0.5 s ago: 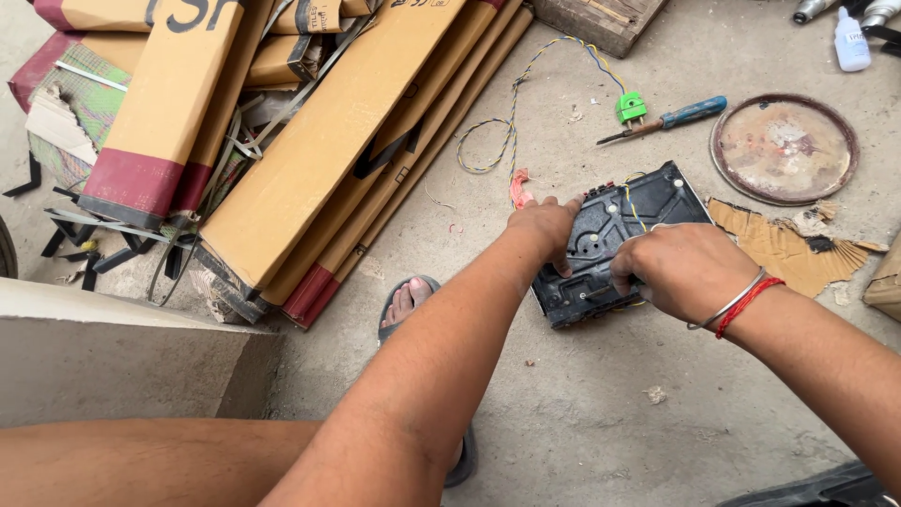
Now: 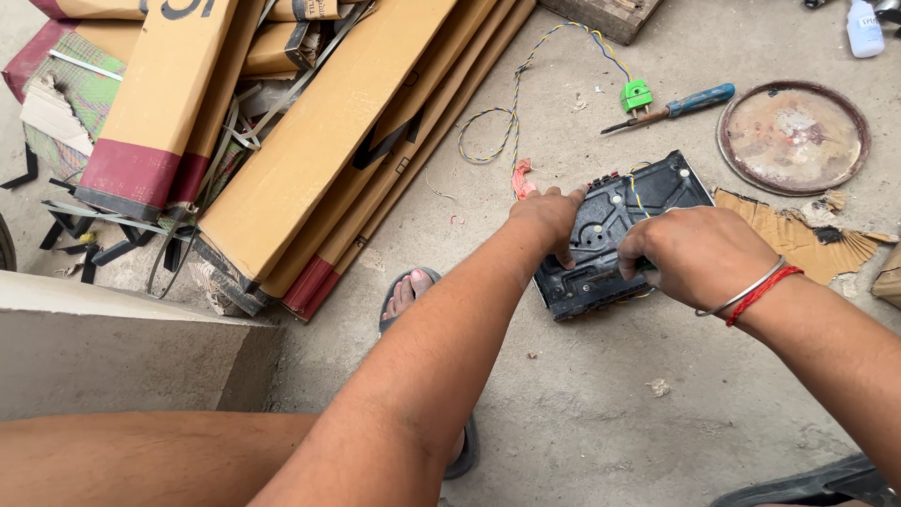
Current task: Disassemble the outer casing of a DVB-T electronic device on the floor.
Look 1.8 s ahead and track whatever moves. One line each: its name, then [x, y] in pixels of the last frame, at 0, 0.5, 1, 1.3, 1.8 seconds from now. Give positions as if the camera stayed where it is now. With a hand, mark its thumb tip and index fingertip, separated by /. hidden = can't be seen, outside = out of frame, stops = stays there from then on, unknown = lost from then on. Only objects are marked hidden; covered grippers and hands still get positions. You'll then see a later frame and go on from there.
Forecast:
right hand: [651, 280]/[632, 275] [648, 284]/[630, 284] [641, 281]/[626, 286] [633, 272]/[625, 284] [640, 272]/[624, 285]

